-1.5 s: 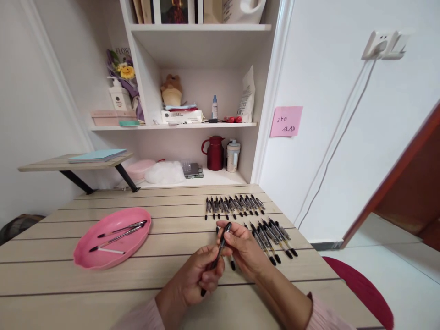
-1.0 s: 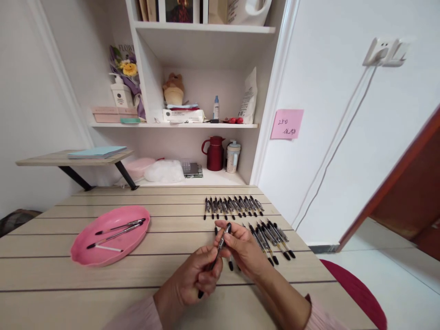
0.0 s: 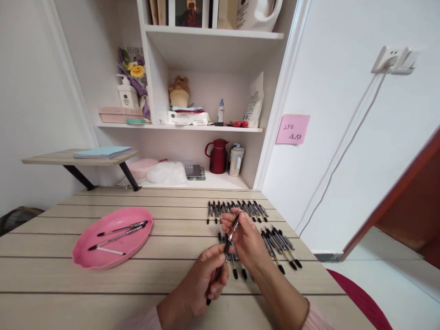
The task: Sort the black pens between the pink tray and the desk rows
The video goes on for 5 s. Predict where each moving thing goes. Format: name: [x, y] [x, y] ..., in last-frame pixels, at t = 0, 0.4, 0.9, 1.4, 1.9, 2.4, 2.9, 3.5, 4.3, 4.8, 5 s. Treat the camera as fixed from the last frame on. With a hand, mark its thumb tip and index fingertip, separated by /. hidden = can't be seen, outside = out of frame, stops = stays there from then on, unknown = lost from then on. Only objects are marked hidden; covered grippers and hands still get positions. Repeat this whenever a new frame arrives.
black pen with clear barrel: [219, 270] [195, 253] [192, 253] [193, 253] [195, 255] [196, 255] [197, 256] [197, 257] [207, 260] stops
clear and black pen cap: [234, 225] [226, 233] [213, 246] stops
left hand: [226, 254]/[232, 250] [200, 236]/[201, 230] [196, 236]/[198, 231] [199, 236]/[201, 233] [201, 237]/[202, 237] [202, 239]/[204, 237] [205, 240]/[205, 242] [206, 241]/[206, 242] [214, 248]/[216, 254] [212, 246]/[214, 256] [214, 248]/[215, 258]
right hand: [243, 213]/[233, 211] [221, 224]/[222, 222] [212, 242]/[214, 240] [224, 241]/[222, 243] [235, 277]/[223, 272] [241, 260]/[234, 260] [232, 259]/[235, 264] [231, 264]/[233, 267] [214, 232]/[218, 239] [216, 231]/[212, 233] [214, 232]/[214, 240]

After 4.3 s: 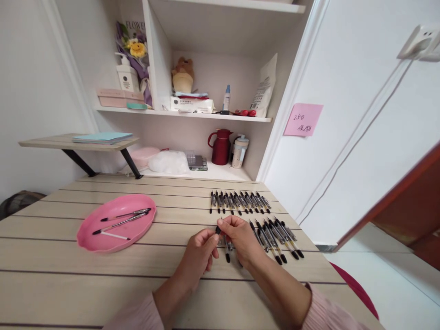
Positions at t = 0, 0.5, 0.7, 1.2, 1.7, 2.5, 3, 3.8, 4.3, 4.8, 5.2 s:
left hand: [219, 236]/[220, 242] [216, 234]/[218, 243] [219, 236]/[219, 245] [217, 234]/[218, 244] [218, 235]/[219, 243] [209, 229]/[212, 237] [212, 230]/[210, 232] [210, 233]/[211, 230] [211, 232]/[212, 230] [212, 232]/[213, 229] [213, 232]/[215, 227]
right hand: [219, 220]/[222, 228] [221, 219]/[217, 222] [219, 220]/[219, 228] [220, 218]/[221, 225] [219, 220]/[219, 227] [224, 247]/[218, 250] [225, 251]/[222, 256] [225, 249]/[227, 255] [224, 247]/[226, 250] [229, 249]/[233, 254] [229, 256]/[232, 261]

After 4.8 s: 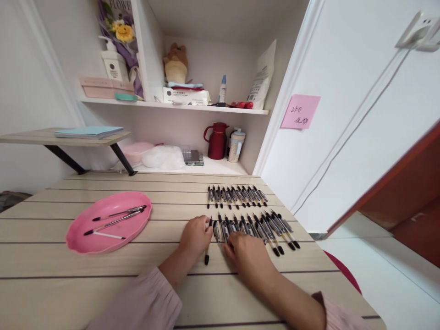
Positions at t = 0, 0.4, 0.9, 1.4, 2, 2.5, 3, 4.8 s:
black pen with clear barrel: [208, 241] [210, 240] [212, 238] [213, 237] [212, 237] [216, 237] [218, 238] [218, 241]
left hand: [210, 228]/[211, 224] [211, 228]/[213, 222] [212, 226]/[215, 221] [212, 224]/[215, 220] [208, 223]/[211, 218] [213, 223]/[215, 219] [215, 223]/[217, 220] [122, 217]/[120, 221]
right hand: [228, 244]/[232, 249] [228, 251]/[231, 256] [228, 251]/[231, 259] [229, 247]/[235, 258] [268, 269]/[279, 291] [268, 276]/[273, 295] [265, 279]/[270, 297] [262, 282]/[266, 297]

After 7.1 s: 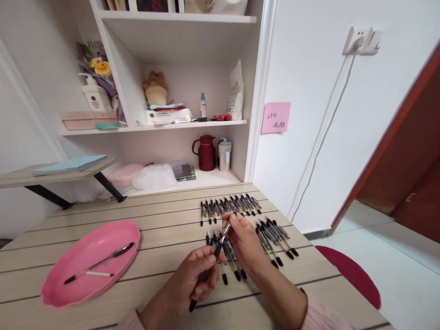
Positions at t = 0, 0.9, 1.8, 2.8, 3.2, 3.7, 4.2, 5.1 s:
black pen with clear barrel: [206, 272] [179, 244] [178, 242] [183, 249] [183, 249] [183, 249] [184, 246] [178, 243]
clear and black pen cap: [226, 228] [201, 200] [196, 212] hidden hidden hidden hidden hidden
left hand: [217, 256]/[225, 263] [179, 225]/[184, 228] [180, 224]/[185, 226] [187, 228]/[193, 235] [187, 229]/[192, 235] [187, 228]/[192, 235] [188, 229]/[193, 234] [178, 226]/[184, 229]
right hand: [232, 215]/[224, 219] [197, 207]/[198, 203] [190, 202]/[193, 208] [183, 212]/[188, 220] [182, 215]/[185, 223] [183, 215]/[188, 222] [190, 204]/[192, 205] [195, 224]/[193, 218]

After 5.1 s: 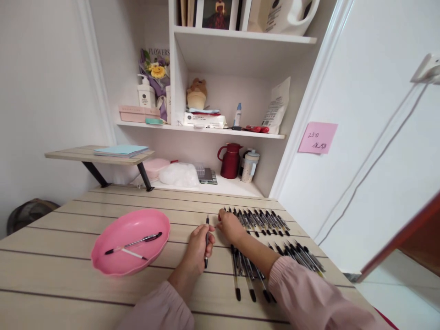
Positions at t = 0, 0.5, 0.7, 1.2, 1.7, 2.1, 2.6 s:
right hand: [220, 227]/[219, 221] [222, 224]/[221, 219] [234, 220]/[232, 219] [222, 226]/[218, 227] [224, 224]/[222, 225] [222, 228]/[220, 229] [222, 231]/[220, 234]

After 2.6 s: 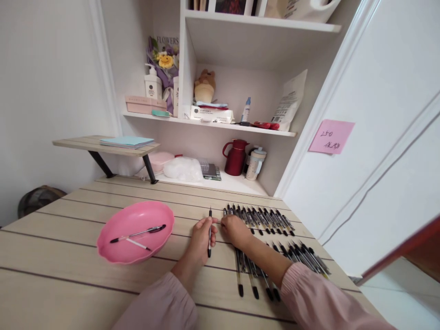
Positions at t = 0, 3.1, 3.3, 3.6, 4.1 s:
black pen with clear barrel: [210, 234] hidden [224, 213] stops

